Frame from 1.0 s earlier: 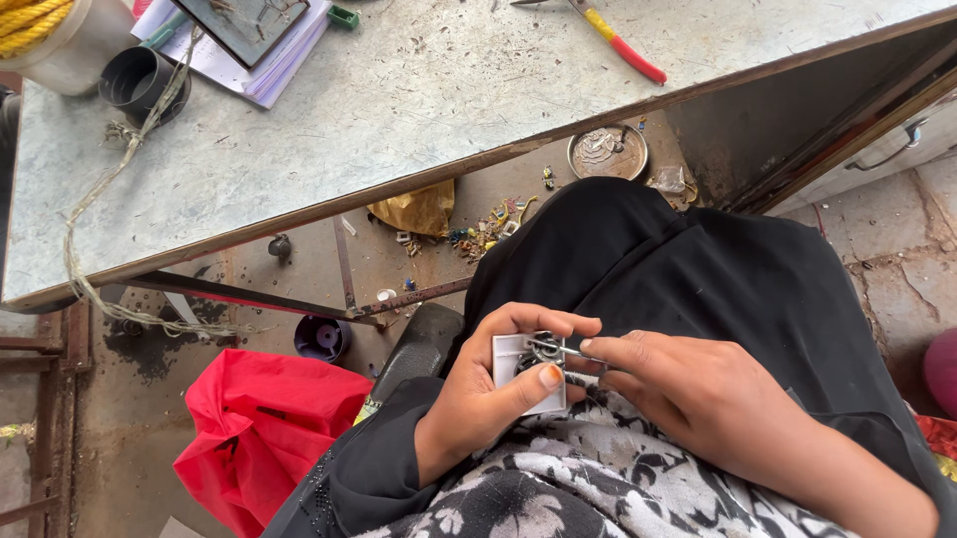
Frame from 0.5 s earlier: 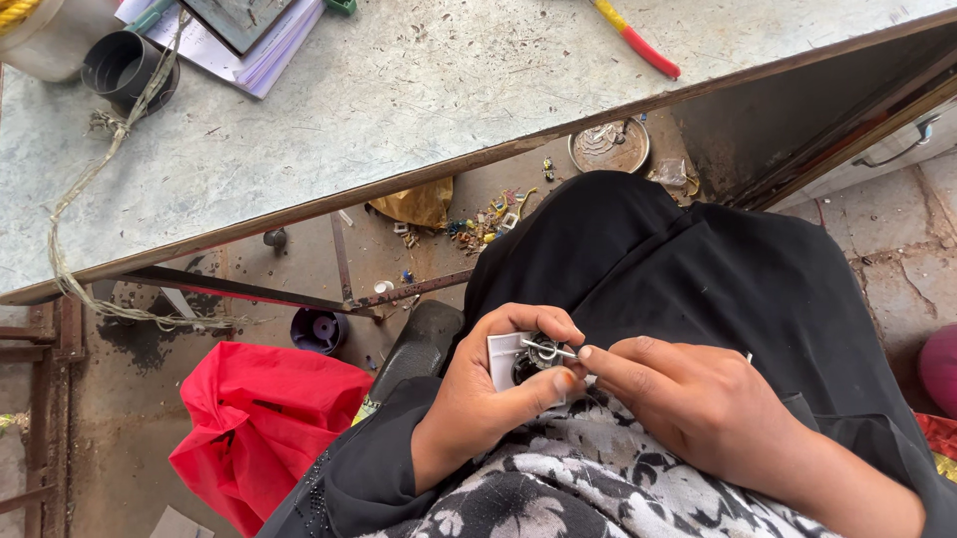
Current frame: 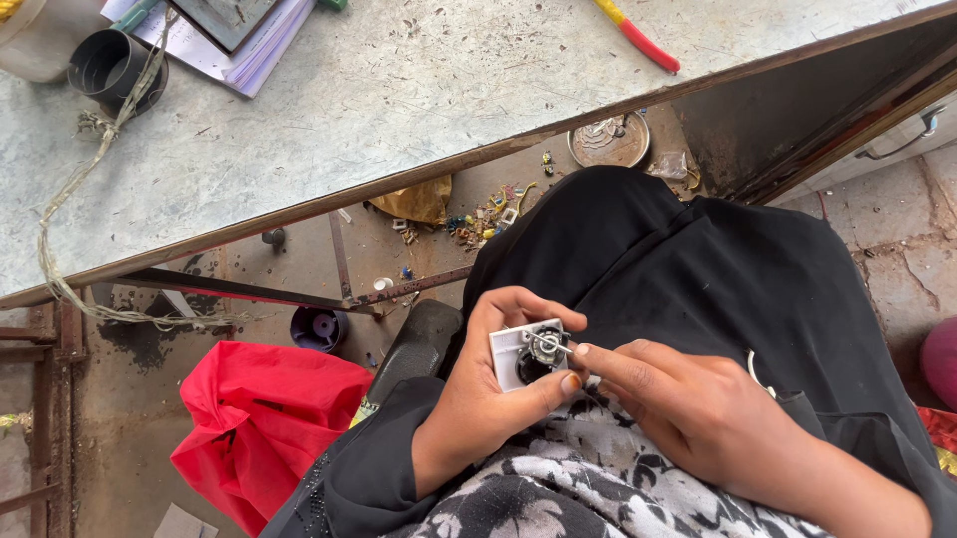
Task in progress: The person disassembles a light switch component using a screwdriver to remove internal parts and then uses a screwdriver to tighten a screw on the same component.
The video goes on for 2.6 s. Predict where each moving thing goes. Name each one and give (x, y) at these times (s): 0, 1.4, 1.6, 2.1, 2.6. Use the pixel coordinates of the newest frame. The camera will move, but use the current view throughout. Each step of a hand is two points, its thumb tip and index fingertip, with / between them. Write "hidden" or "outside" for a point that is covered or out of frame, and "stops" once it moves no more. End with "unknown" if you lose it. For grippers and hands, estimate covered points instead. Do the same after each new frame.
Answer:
green-handled screwdriver: hidden (615, 389) (622, 388) (649, 375) (669, 369)
left hand: (573, 384)/(557, 321) (568, 368)/(552, 326) (559, 368)/(554, 328) (530, 320)/(556, 318) (554, 331)/(563, 317)
right hand: (614, 404)/(582, 348) (618, 412)/(583, 357) (629, 405)/(588, 361) (676, 412)/(637, 359) (694, 422)/(655, 353)

